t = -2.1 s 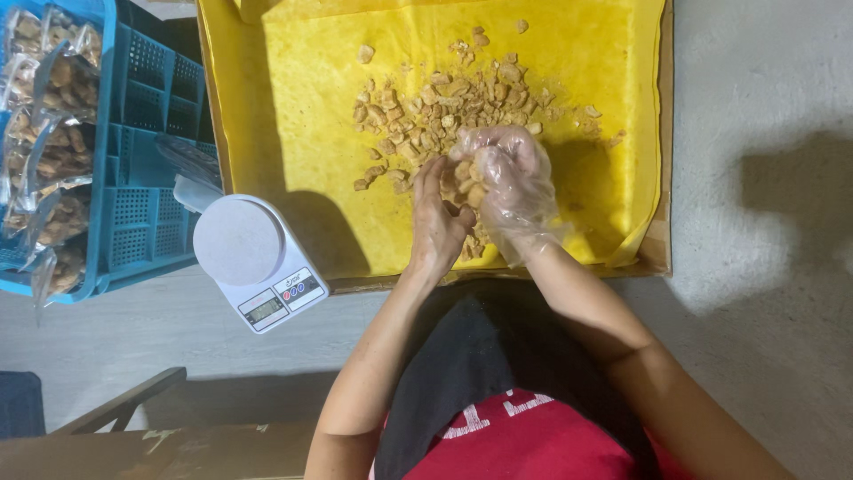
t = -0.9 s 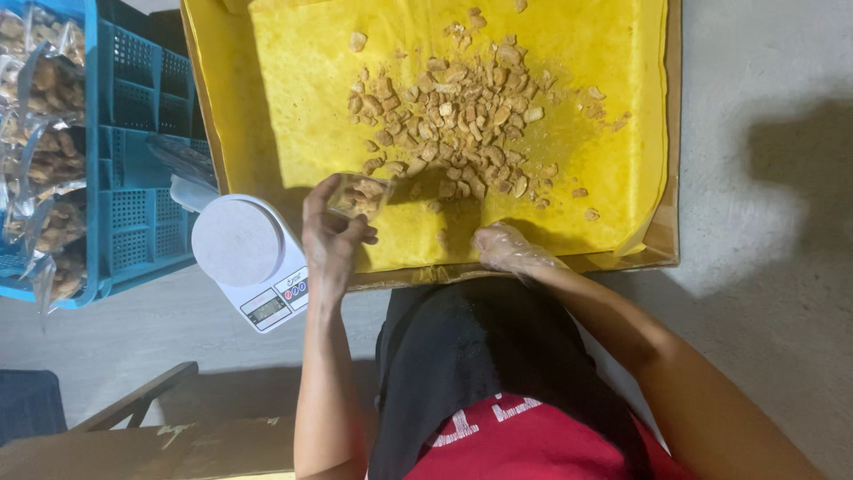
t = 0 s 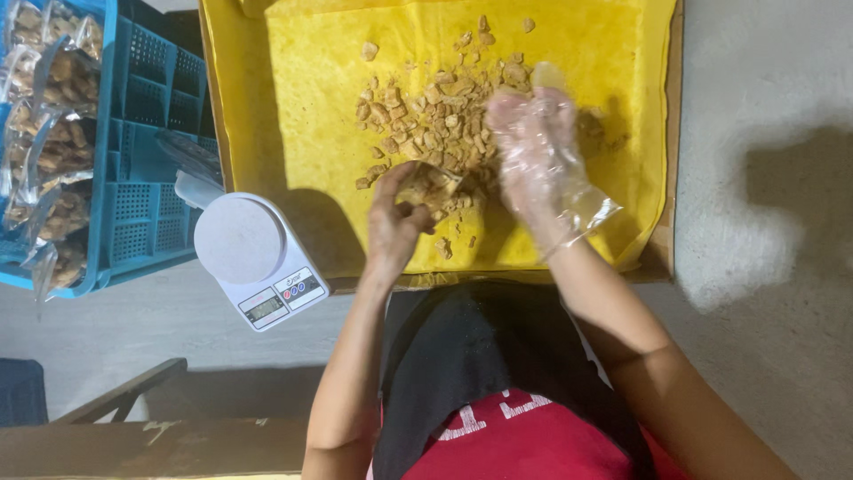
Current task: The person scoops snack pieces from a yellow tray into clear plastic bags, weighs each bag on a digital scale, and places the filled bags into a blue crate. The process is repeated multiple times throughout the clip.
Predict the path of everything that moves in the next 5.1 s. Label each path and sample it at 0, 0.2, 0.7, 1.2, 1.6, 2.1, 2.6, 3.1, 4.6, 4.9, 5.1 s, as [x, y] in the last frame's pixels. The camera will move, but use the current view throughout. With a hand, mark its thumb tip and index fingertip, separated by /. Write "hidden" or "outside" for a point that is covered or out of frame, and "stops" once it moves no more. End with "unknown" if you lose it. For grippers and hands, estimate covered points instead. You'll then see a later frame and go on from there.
clear plastic zip pouch: [432, 187] [367, 182] [345, 225] [342, 229] [392, 193] [377, 191] [319, 176] [366, 196] [432, 192] [437, 186] [425, 187]
left hand: [424, 214]/[412, 162] [358, 217]/[346, 168] [338, 252]/[319, 208] [341, 258]/[320, 211] [400, 218]/[372, 173] [370, 206]/[361, 170] [306, 207]/[298, 153] [349, 226]/[348, 175] [433, 215]/[418, 165] [432, 213]/[421, 165] [409, 203]/[409, 166]
right hand: [513, 108]/[511, 96] [458, 211]/[455, 196] [423, 206]/[396, 148] [404, 190]/[390, 161] [384, 170]/[385, 141] [437, 115]/[435, 92] [377, 201]/[367, 193] [489, 194]/[476, 180] [453, 167]/[456, 145] [458, 134]/[448, 120] [476, 112]/[462, 104]

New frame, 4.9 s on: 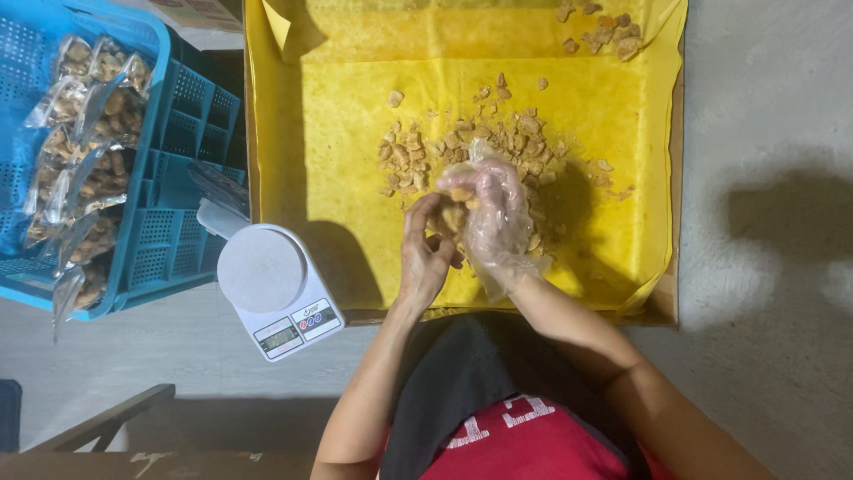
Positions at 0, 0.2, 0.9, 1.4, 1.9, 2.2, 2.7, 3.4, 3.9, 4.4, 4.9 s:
clear plastic zip pouch: [450, 217] [440, 218] [378, 249] [393, 225] [398, 228] [390, 238] [379, 249] [414, 224] [353, 259] [200, 286] [170, 308]
left hand: [445, 243]/[436, 197] [423, 232]/[425, 198] [369, 273]/[363, 230] [384, 252]/[380, 204] [389, 241]/[385, 207] [368, 271]/[378, 226] [362, 280]/[362, 229] [390, 250]/[398, 213] [327, 285]/[333, 242] [146, 316]/[137, 273] [97, 324]/[82, 310]
right hand: [480, 174]/[470, 160] [497, 155]/[484, 146] [425, 188]/[413, 163] [425, 208]/[420, 194] [475, 162]/[439, 130] [450, 194]/[435, 180] [411, 190]/[406, 186] [470, 178]/[472, 175] [462, 196]/[458, 184] [442, 208]/[439, 194] [453, 205]/[451, 192]

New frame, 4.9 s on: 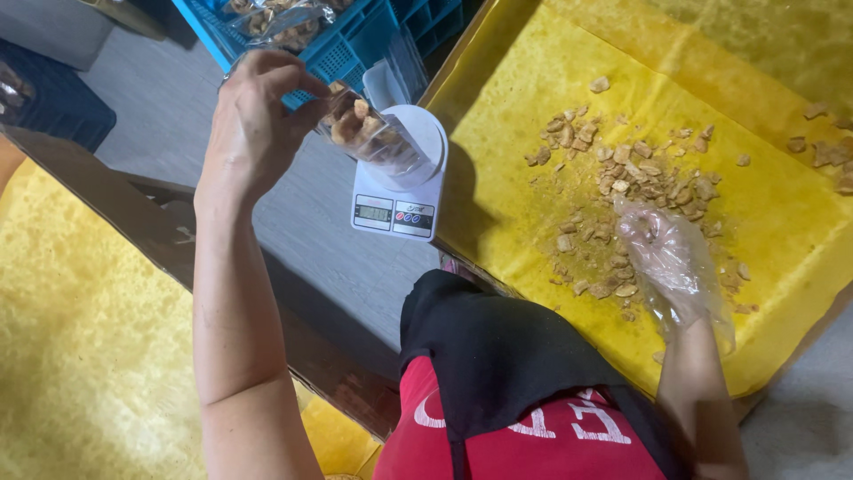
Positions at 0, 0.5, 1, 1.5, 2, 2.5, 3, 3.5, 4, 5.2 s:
clear plastic zip pouch: [376, 137] [381, 137] [391, 135] [405, 127] [570, 131] [667, 319] [624, 295] [646, 299] [576, 246] outside
left hand: [325, 108]/[324, 89] [356, 127]/[361, 102] [364, 124]/[364, 101] [378, 145]/[377, 120] [520, 70]/[513, 67] [627, 209]/[619, 204] [642, 197]/[624, 193] [618, 208]/[604, 197] [524, 170]/[494, 151] outside
right hand: [620, 224]/[620, 212] [620, 228]/[621, 216] [636, 231]/[642, 210] [655, 234]/[653, 221] [634, 184]/[607, 184] [659, 228]/[641, 204] [651, 211]/[640, 214] [708, 270]/[696, 209] [617, 177]/[596, 173] [664, 187]/[647, 170]

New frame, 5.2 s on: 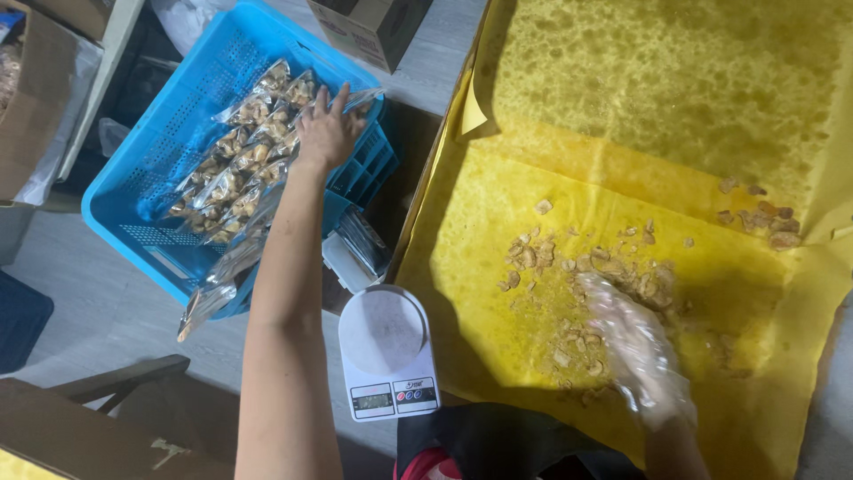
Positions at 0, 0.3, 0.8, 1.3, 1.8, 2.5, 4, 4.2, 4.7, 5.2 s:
clear plastic zip pouch: hidden hidden hidden hidden [346, 246] [407, 281] [574, 329] [570, 341] [601, 336] [605, 351]
left hand: [366, 117]/[353, 89] [601, 384]/[629, 339] [647, 426]/[659, 418] [343, 231]/[328, 223] [348, 252]/[344, 252] [463, 327]/[465, 309] [555, 351]/[572, 339] [553, 360]/[568, 335] [543, 355]/[529, 303] [480, 290]/[491, 283]
right hand: [615, 309]/[594, 288] [541, 310]/[521, 286] [490, 370]/[483, 316] [575, 360]/[570, 337] [623, 386]/[627, 365] [568, 377]/[555, 338] [571, 347]/[567, 337] [586, 339]/[578, 326] [575, 367]/[584, 339] [704, 452]/[664, 397]

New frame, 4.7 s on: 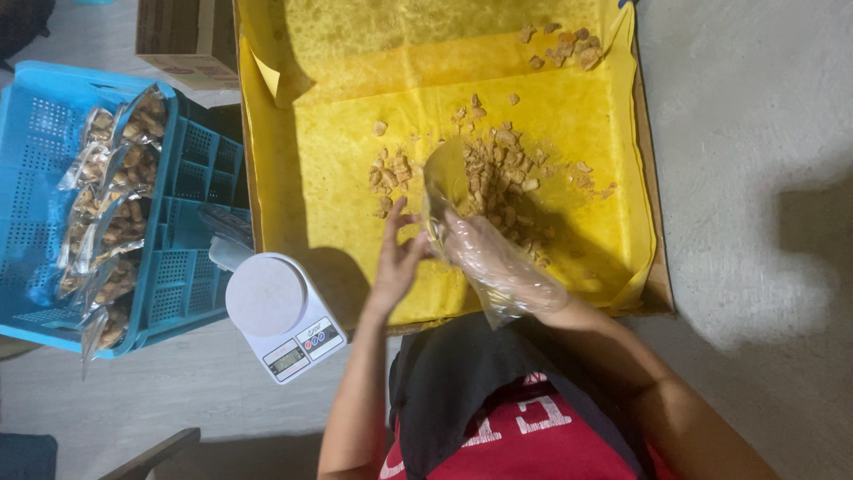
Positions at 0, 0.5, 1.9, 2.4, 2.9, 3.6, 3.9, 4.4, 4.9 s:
clear plastic zip pouch: [446, 193] [450, 202] [441, 211] [447, 218] [440, 232] [360, 263] [354, 260] stops
left hand: [420, 237]/[398, 205] [352, 215]/[363, 206] [386, 223]/[381, 209] [377, 214]/[389, 221] [411, 244]/[417, 232] [344, 283]/[347, 241] [338, 281]/[341, 240] [336, 281]/[337, 238] [340, 276]/[336, 235]
right hand: [441, 230]/[435, 203] [501, 216]/[485, 203] [473, 220]/[465, 215] [491, 216]/[494, 202] [437, 229]/[411, 225] [394, 174]/[378, 176] [410, 187]/[412, 185] [390, 195]/[383, 195] [390, 212]/[391, 206]

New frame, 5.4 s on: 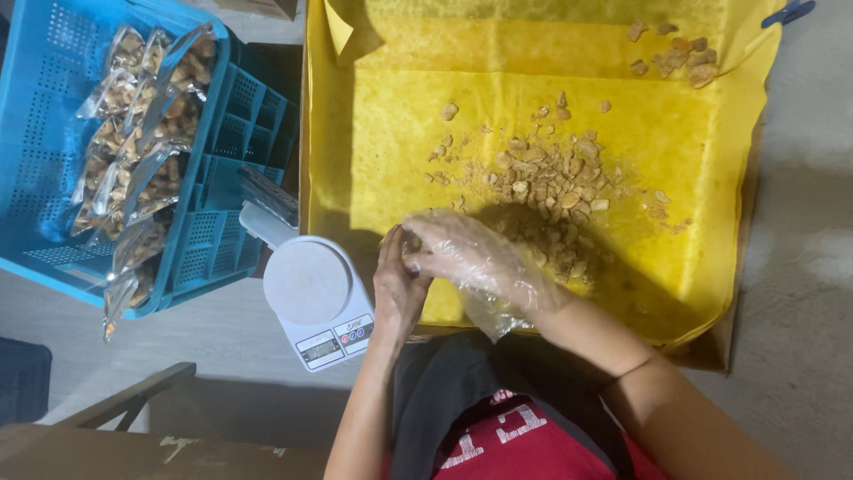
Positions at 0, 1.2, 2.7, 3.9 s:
clear plastic zip pouch: [416, 253] [403, 251] [452, 248] [422, 266]
left hand: [433, 266]/[399, 225] [404, 273]/[378, 231] [451, 272]/[432, 225] [412, 288]/[403, 243]
right hand: [411, 263]/[405, 225] [546, 121]/[545, 107] [520, 185]/[475, 186] [556, 162]/[560, 133]

